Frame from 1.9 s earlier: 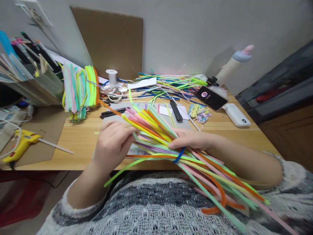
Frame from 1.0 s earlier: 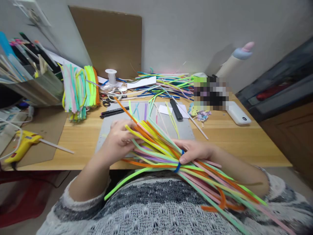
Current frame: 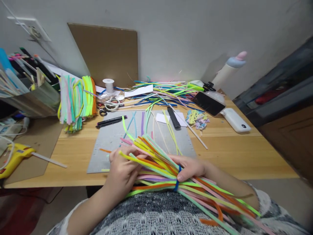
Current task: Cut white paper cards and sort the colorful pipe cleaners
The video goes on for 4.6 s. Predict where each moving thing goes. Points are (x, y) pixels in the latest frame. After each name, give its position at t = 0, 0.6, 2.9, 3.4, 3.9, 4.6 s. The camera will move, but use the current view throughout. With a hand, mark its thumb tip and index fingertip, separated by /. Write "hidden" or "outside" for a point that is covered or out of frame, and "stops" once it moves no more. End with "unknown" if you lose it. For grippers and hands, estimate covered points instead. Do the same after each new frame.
tied bundle of multicolored pipe cleaners: (178, 179) (177, 182) hidden hidden (185, 158) (175, 168)
left hand: (140, 162)/(148, 156) (151, 173)/(158, 173) (150, 164)/(151, 147) (148, 156)/(149, 146) (130, 137)/(131, 134) (131, 142)/(128, 136)

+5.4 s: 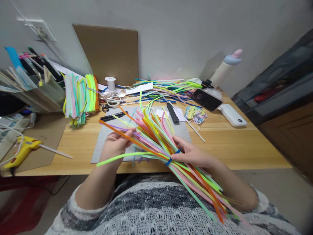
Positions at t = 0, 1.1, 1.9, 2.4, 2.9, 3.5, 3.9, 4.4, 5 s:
tied bundle of multicolored pipe cleaners: (173, 157) (196, 142) (189, 145) (186, 144) (207, 141) (200, 139) (192, 139) (191, 140) (190, 141)
purple pipe cleaner: (147, 144) (141, 136) (143, 119) stops
mint green pipe cleaner: hidden hidden hidden (178, 138) (154, 116) (159, 136) (166, 121) stops
left hand: (135, 130)/(134, 129) (143, 114)/(141, 109) (172, 127)/(168, 119) (175, 131)/(178, 135) (124, 101)/(129, 104) (154, 108)/(153, 108) (187, 134)/(194, 132) (183, 132)/(178, 122) (182, 129)/(175, 124)
right hand: (171, 158)/(161, 138) (201, 137)/(191, 136) (191, 138)/(184, 137) (189, 139)/(180, 133) (211, 133)/(201, 133) (204, 133)/(198, 128) (193, 134)/(185, 124) (191, 142)/(183, 126) (192, 142)/(183, 127)

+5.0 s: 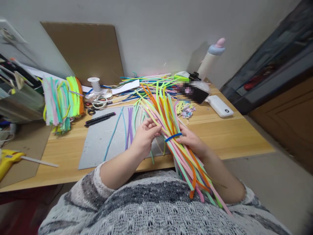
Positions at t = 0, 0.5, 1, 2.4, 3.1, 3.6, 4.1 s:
tied bundle of multicolored pipe cleaners: (174, 138) (218, 130) (216, 132) (155, 127) (154, 126) (152, 127) (153, 120)
pale yellow pipe cleaner: (158, 125) (156, 113) (162, 131) hidden hidden hidden hidden
left hand: (165, 127)/(159, 122) (143, 99)/(143, 101) (160, 118)/(157, 118) (155, 133)/(155, 124) (152, 128)/(155, 119) (154, 131)/(152, 124) (157, 126)/(154, 114)
right hand: (175, 139)/(167, 124) (219, 130)/(211, 124) (219, 134)/(213, 128) (161, 129)/(159, 121) (158, 127)/(159, 117) (155, 131)/(156, 118) (156, 124)/(158, 109)

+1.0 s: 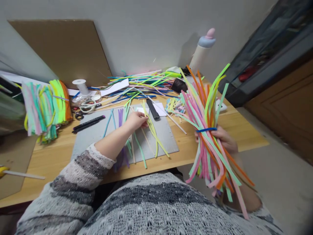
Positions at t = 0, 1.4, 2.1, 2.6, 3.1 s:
tied bundle of multicolored pipe cleaners: (207, 131) (139, 134) (139, 132) (137, 132) (137, 126)
left hand: (151, 119)/(148, 119) (138, 140)/(140, 129) (135, 135)/(139, 124) (138, 138)/(138, 129) (140, 133)/(138, 118)
right hand: (210, 133)/(204, 126) (145, 136)/(145, 125) (142, 133)/(144, 121) (140, 138)/(142, 122) (138, 131)/(142, 113)

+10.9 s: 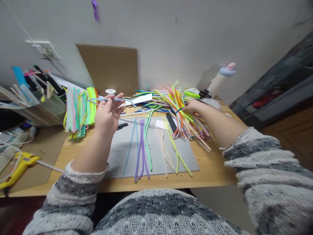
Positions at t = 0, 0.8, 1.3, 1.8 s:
tied bundle of multicolored pipe cleaners: (181, 112) (173, 116) stops
light blue pipe cleaner: (112, 100) (103, 106) (123, 148) (138, 151)
left hand: (111, 97)/(114, 98) (85, 100)/(89, 101) (114, 116)/(115, 115) (141, 151)/(143, 152)
right hand: (176, 108)/(180, 107) (133, 109)/(139, 115) (134, 182)/(141, 191) (139, 169)/(138, 174)

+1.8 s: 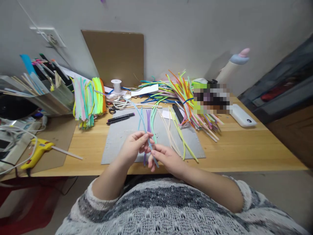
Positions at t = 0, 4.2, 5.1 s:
tied bundle of multicolored pipe cleaners: (189, 102) (176, 105) (168, 112)
left hand: (151, 136)/(153, 137) (169, 122)/(169, 116) (166, 122)/(162, 107)

